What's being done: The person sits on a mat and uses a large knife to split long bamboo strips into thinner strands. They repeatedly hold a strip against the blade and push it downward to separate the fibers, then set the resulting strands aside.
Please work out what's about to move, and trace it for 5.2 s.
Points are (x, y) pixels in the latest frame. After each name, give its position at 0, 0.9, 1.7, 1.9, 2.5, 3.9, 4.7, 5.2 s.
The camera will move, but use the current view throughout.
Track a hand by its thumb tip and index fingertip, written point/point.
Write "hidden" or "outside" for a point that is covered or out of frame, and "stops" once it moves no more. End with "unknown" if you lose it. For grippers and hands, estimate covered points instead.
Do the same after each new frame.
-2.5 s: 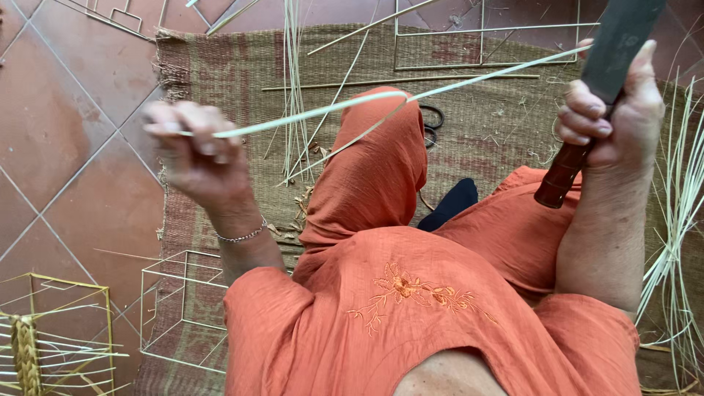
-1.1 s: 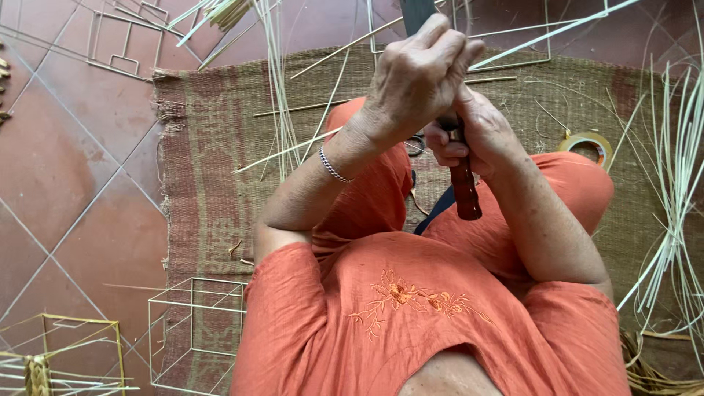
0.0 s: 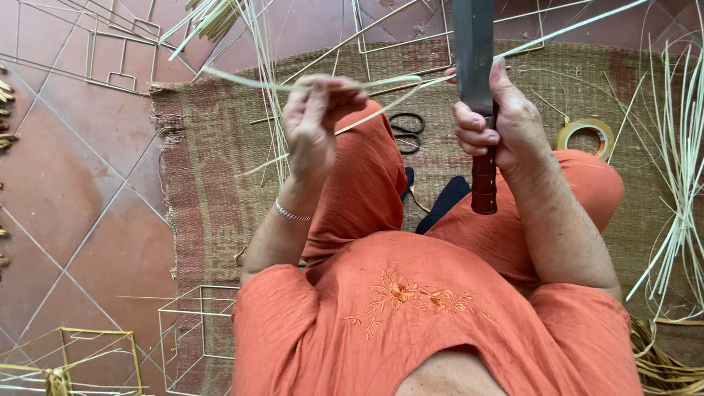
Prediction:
large knife with brown wooden handle: (477, 93) (505, 89) (621, 25) (583, 9) outside outside (611, 58) outside
long pale bamboo strip: (451, 75) (468, 71) outside outside outside outside outside outside
thin bent bamboo sliver: (319, 87) (245, 142) outside hidden hidden (172, 209) hidden hidden
left hand: (316, 81)/(338, 85) (216, 141)/(234, 139) outside outside (449, 2)/outside (229, 102)/(224, 81) (257, 31)/(245, 18) (335, 39)/(334, 38)
right hand: (509, 58)/(454, 74) (543, 51)/(486, 67) outside outside (466, 12)/outside outside outside outside

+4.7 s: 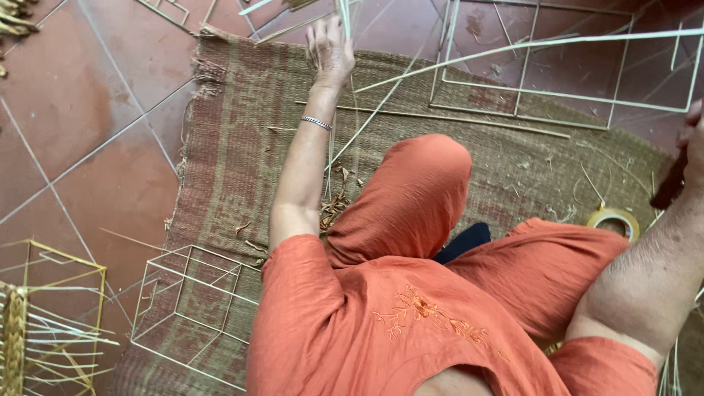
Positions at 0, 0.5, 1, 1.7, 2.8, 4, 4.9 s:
large knife with brown wooden handle: (676, 176) outside outside outside (682, 141) outside (581, 134)
long pale bamboo strip: (539, 44) (556, 44) (613, 63) hidden (599, 106) outside (462, 104)
left hand: (350, 39)/(344, 24) (422, 71)/(420, 69) (438, 81)/(438, 82) (367, 70)/(368, 79) (480, 123)/(477, 138) (353, 11)/(355, 9) (489, 135)/(485, 129)
right hand: outside/(697, 113) outside outside outside outside/(683, 76) outside (625, 136)/(551, 137)

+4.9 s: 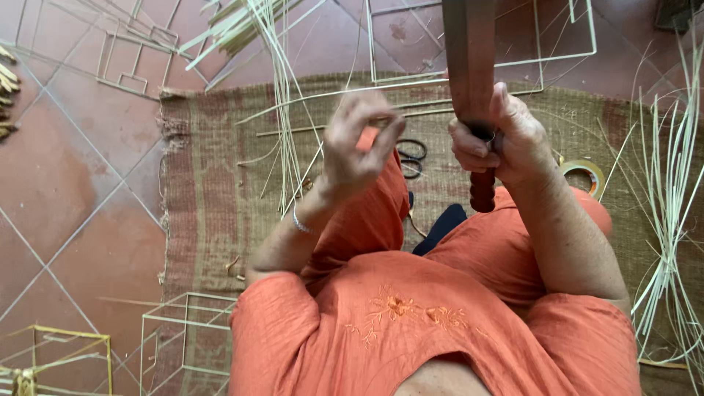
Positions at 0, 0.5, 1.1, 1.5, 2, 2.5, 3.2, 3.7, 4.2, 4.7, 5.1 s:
large knife with brown wooden handle: (474, 93) (454, 101) (439, 112) (436, 116) (433, 119) (482, 110) (453, 110) (500, 95) (418, 108) (534, 85) (459, 97)
long pale bamboo strip: (363, 90) (293, 150) (281, 133) (273, 123) (262, 119) (301, 143) (327, 145) (378, 120) (412, 129) (467, 90) (480, 108)
left hand: (395, 113)/(393, 109) (405, 124)/(405, 117) (398, 125)/(404, 117) (398, 133)/(404, 123) (408, 141)/(404, 133) (385, 137)/(385, 133) (399, 136)/(400, 136) (377, 127)/(378, 129) (396, 139)/(399, 138) (400, 113)/(398, 116) (429, 115)/(436, 111)
right hand: (507, 85)/(454, 103) (488, 103)/(422, 92) (472, 124)/(405, 114) (469, 134)/(407, 125) (462, 140)/(417, 128) (512, 120)/(414, 118) (479, 121)/(398, 129) (547, 79)/(453, 76) (440, 123)/(378, 120) (579, 77)/(477, 62) (514, 105)/(429, 101)

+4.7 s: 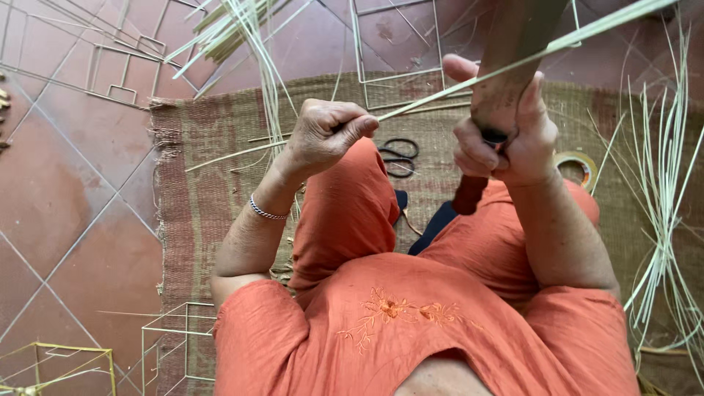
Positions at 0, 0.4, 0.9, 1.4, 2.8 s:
large knife with brown wooden handle: (504, 88) (432, 103) (669, 92) (595, 56) (640, 61)
long pale bamboo strip: (440, 96) (453, 112) (500, 17) (437, 4) (441, 84)
left hand: (376, 121)/(374, 124) (404, 122)/(411, 118) (417, 37)/(422, 38) (436, 71)/(423, 30) (344, 160)/(339, 155)
right hand: (546, 78)/(447, 67) (485, 110)/(404, 108) (673, 41)/(588, 37) (488, 16)/outside outside/(583, 1)

